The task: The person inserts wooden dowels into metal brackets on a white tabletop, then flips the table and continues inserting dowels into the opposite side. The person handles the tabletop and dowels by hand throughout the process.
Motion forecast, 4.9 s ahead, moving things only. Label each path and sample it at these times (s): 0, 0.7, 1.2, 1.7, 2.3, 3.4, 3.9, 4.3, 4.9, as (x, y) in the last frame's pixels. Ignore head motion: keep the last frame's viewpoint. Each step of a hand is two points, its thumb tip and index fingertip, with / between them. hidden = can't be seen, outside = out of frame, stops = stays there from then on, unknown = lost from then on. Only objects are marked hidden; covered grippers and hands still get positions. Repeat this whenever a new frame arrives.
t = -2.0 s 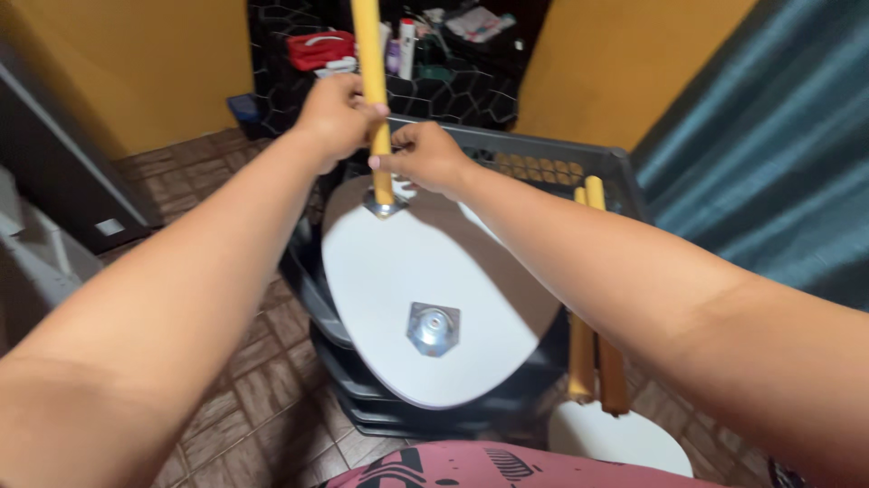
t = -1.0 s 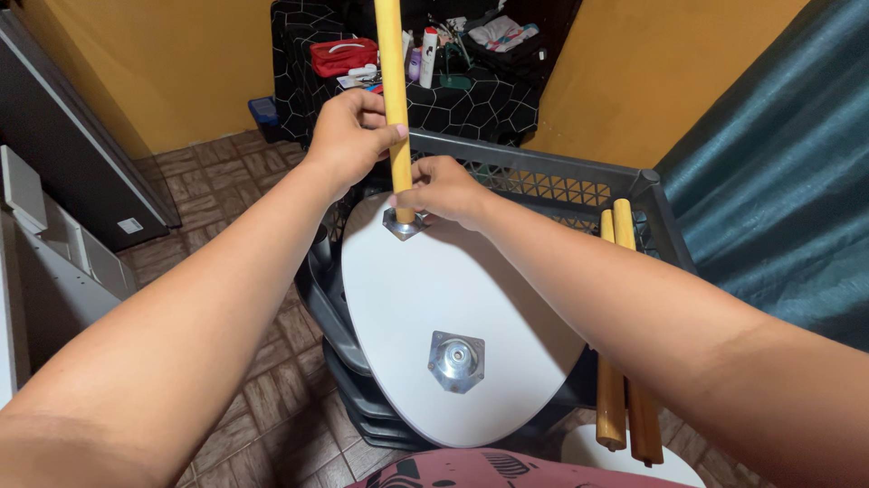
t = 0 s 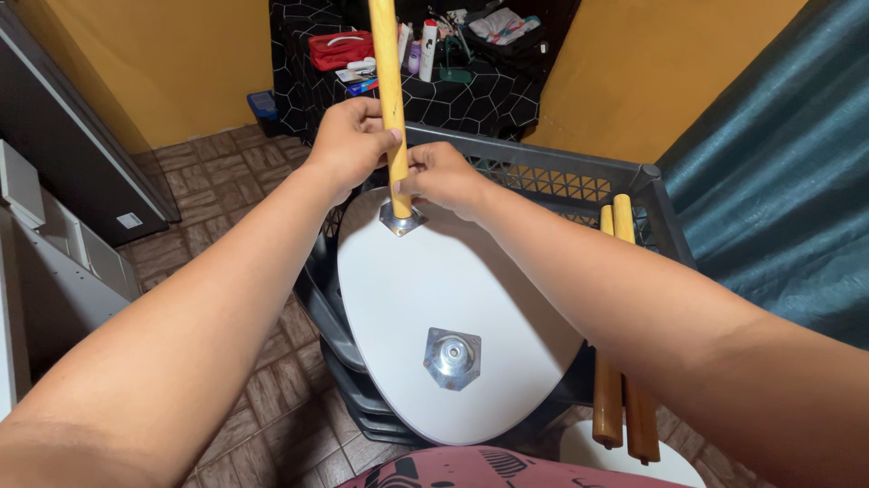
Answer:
white rounded triangular tabletop: (452, 316) (452, 316) (452, 316) (452, 316) (452, 316) (452, 316) (452, 316) (452, 316) (445, 292)
short wooden table leg: (391, 92) (390, 91) (387, 91) (385, 92) (378, 88) (538, 217) (580, 292) stops
left hand: (399, 134)/(395, 113) (406, 133)/(384, 115) (401, 135)/(391, 119) (402, 129)/(389, 113) (398, 112)/(382, 97) (538, 212)/(538, 218) (585, 282)/(574, 286) (544, 278)/(543, 263) (362, 259)/(318, 238)
right hand: (389, 187)/(391, 174) (387, 199)/(396, 182) (384, 198)/(394, 181) (388, 190)/(388, 175) (384, 179)/(390, 167) (510, 290)/(545, 237) (566, 359)/(589, 317) (537, 343)/(552, 307) (522, 326)/(538, 305)

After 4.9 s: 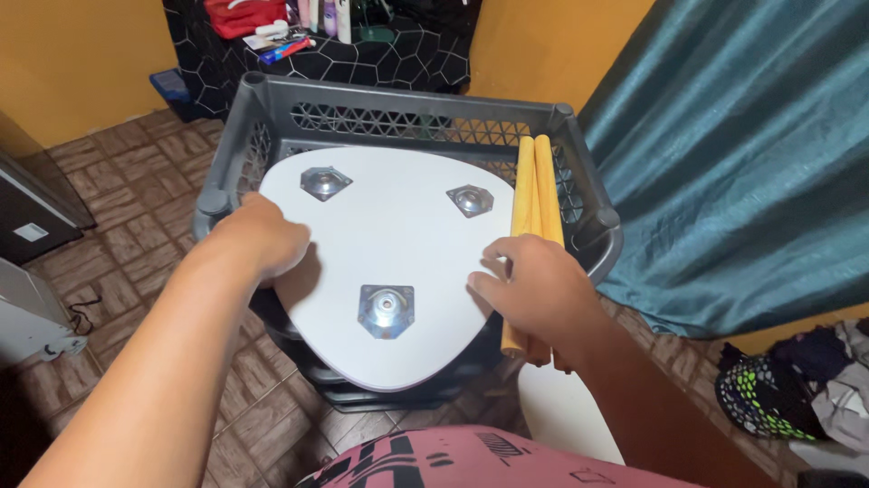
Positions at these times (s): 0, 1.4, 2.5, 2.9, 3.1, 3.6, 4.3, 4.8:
white rounded triangular tabletop: (387, 255) (336, 233) (389, 246) (421, 244) (490, 424) stops
larger white rounded triangular tabletop: (563, 411) (563, 411) (563, 411) (563, 411) (563, 411) (563, 411) (742, 392) outside
short wooden table leg: (521, 237) (505, 248) (521, 235) (544, 230) (537, 247) stops
short wooden table leg: (535, 224) (524, 228) (539, 224) (564, 225) (557, 249) stops
short wooden table leg: (550, 224) (543, 227) (553, 218) (577, 220) (575, 256) stops
left hand: (302, 232)/(251, 215) (221, 229)/(155, 208) (381, 276)/(370, 258) (431, 275)/(420, 255) (477, 240)/(474, 235) (731, 371)/(723, 370) (657, 413)/(654, 408) (704, 363)/(701, 358)
right hand: (470, 280)/(486, 259) (479, 321)/(487, 261) (500, 296)/(527, 233) (542, 286)/(575, 238) (624, 295)/(637, 276) (654, 421)/(647, 417) (699, 443)/(689, 449) (784, 389)/(784, 386)

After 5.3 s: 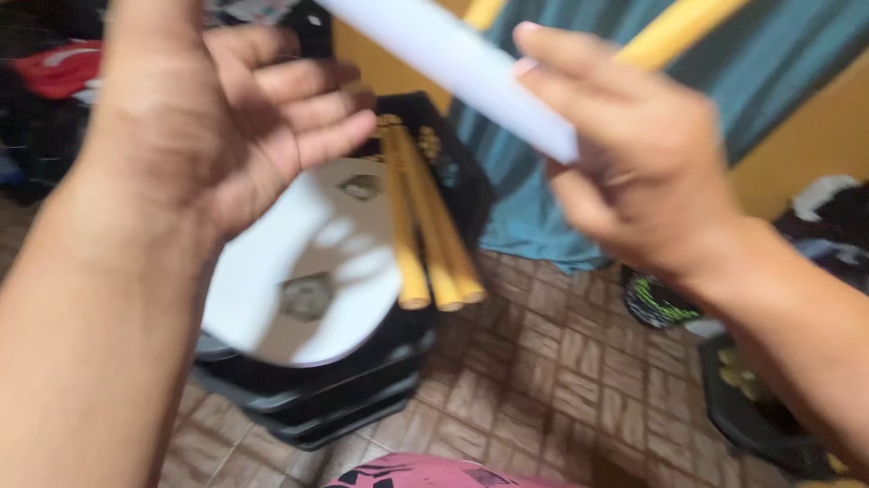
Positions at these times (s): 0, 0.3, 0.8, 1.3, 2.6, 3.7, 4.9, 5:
larger white rounded triangular tabletop: (455, 65) (213, 123) (276, 139) (279, 148) stops
long wooden table leg: (679, 30) hidden outside hidden outside outside (510, 139) (511, 133)
left hand: outside/(307, 11) (237, 163)/(265, 135) (246, 176)/(285, 177) (408, 144)/(394, 70) (467, 153)/(454, 115) (480, 144)/(428, 107) outside outside
right hand: (565, 149)/(523, 79) (438, 209)/(362, 163) (486, 122)/(518, 96) (475, 65)/(476, 45) (466, 44)/outside (448, 65)/outside (529, 189)/(542, 147) (533, 174)/(542, 141)

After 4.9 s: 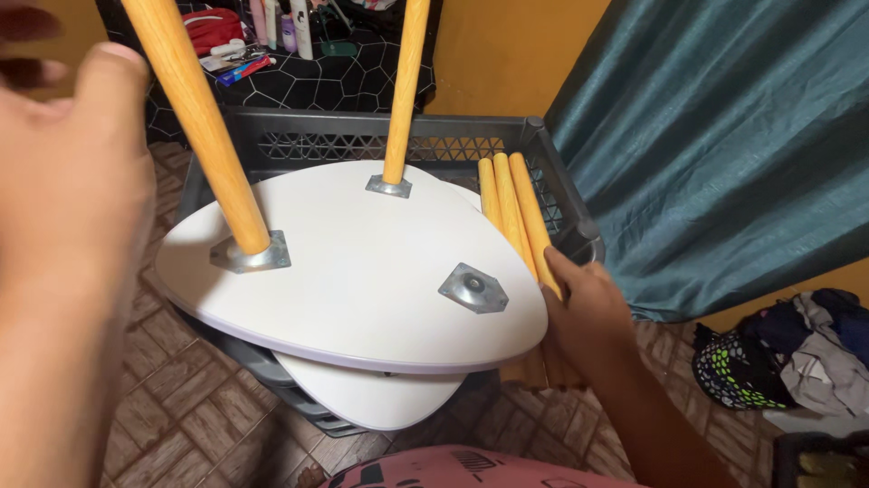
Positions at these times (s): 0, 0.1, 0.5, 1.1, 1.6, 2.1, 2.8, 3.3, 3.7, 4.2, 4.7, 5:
larger white rounded triangular tabletop: (356, 268) (356, 268) (358, 275) (374, 271) stops
long wooden table leg: (540, 258) (540, 251) (540, 226) (540, 226) (540, 226) (540, 226) (540, 226) (540, 226) (540, 226) (540, 226) (540, 226) (566, 242)
long wooden table leg: (197, 115) (195, 118) (201, 117) (212, 108) (210, 115) (199, 88) (199, 73) (192, 64) (390, 70) (544, 252) (523, 257) (519, 259)
left hand: (121, 86)/(81, 43) (142, 98)/(116, 35) (214, 135)/(219, 105) (245, 153)/(229, 116) (228, 135)/(221, 107) (230, 127)/(221, 107) (208, 93)/(214, 72) (204, 75)/(180, 42) (349, 22)/outside (425, 117)/(412, 77) (411, 122)/(378, 81) (405, 118)/(379, 81)
right hand: (542, 287)/(552, 249) (544, 274)/(551, 244) (473, 198)/(467, 170) (250, 249)/(228, 207) (248, 229)/(224, 199) (244, 229)/(234, 201) (233, 215)/(208, 168) (213, 195)/(214, 152) (373, 150)/(415, 47) (549, 328)/(563, 281) (537, 295)/(552, 270) (530, 314)/(564, 256)

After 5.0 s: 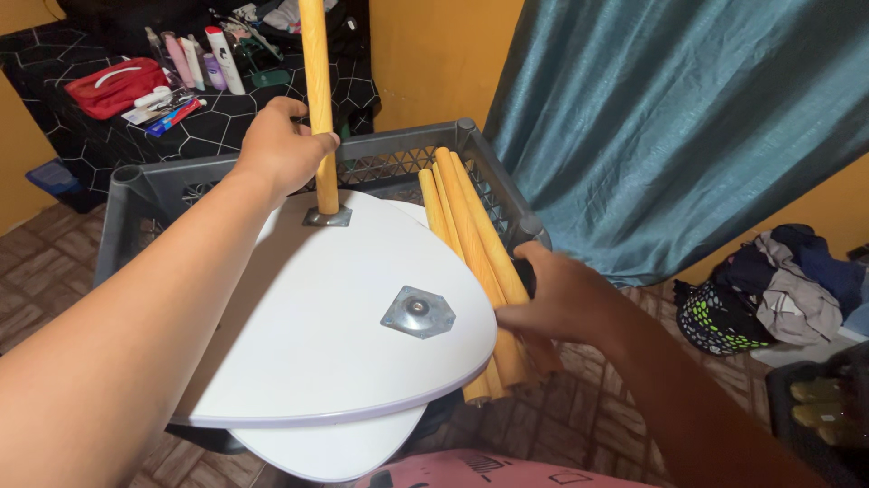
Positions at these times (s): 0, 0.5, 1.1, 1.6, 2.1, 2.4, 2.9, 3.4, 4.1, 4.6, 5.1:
long wooden table leg: (498, 258) (499, 246) (755, 26) (502, 221) (492, 238) (513, 296) stops
long wooden table leg: (475, 264) (480, 248) (481, 287) stops
long wooden table leg: (320, 98) (318, 95) (321, 90) (321, 90) (316, 85) (313, 89) (306, 93) (301, 99) (314, 100) (310, 104) (302, 99)
left hand: (333, 144)/(299, 110) (335, 134)/(301, 90) (608, 133)/(627, 81) (463, 157)/(440, 155) (331, 116)/(305, 90) (342, 126)/(301, 111) (323, 124)/(315, 125) (327, 130)/(321, 119) (319, 116)/(308, 102) (332, 105)/(310, 92) (326, 77)/(305, 53)
right hand: (495, 318)/(519, 252) (501, 339)/(517, 252) (795, 109)/(710, 83) (485, 283)/(496, 205) (495, 257)/(506, 233) (407, 194)/(425, 167) (304, 184)/(332, 182) (306, 182)/(308, 176) (310, 183)/(313, 165) (312, 181)/(310, 169) (301, 144)/(295, 126)

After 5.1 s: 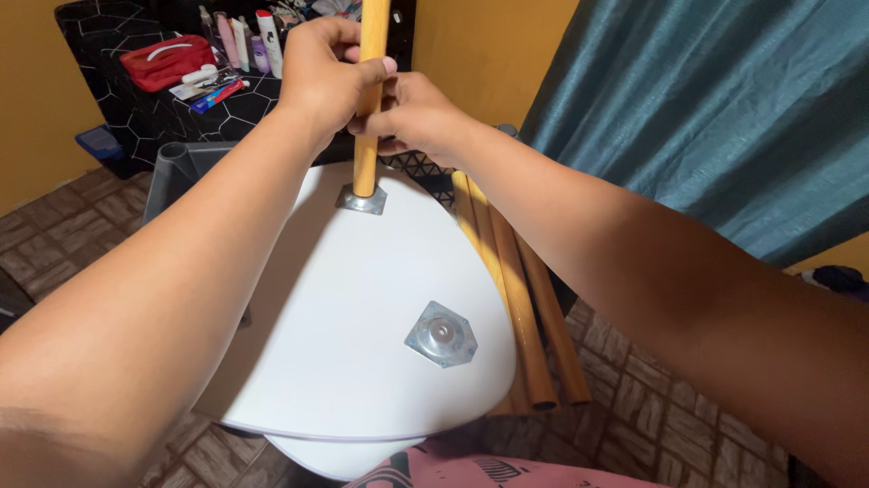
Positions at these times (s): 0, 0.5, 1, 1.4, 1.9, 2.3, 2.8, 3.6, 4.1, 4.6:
long wooden table leg: (369, 84) (367, 84) (373, 81) (374, 74) (361, 68) (381, 66) (533, 224) (532, 274) (530, 275) (574, 124)
left hand: (391, 65)/(374, 40) (386, 55)/(361, 28) (386, 55)/(375, 28) (388, 30)/(374, 12) (396, 25)/(359, 11) (401, 32)/(384, 2) (518, 211)/(547, 182) (473, 289)/(508, 259) (500, 312)/(537, 294) (532, 177)/(552, 142)
right hand: (360, 129)/(355, 110) (363, 122)/(358, 106) (373, 106)/(362, 93) (376, 115)/(359, 97) (364, 141)/(367, 129) (372, 126)/(370, 114) (490, 138)/(480, 118) (599, 310)/(587, 301) (560, 263)/(548, 251) (524, 219)/(518, 174)

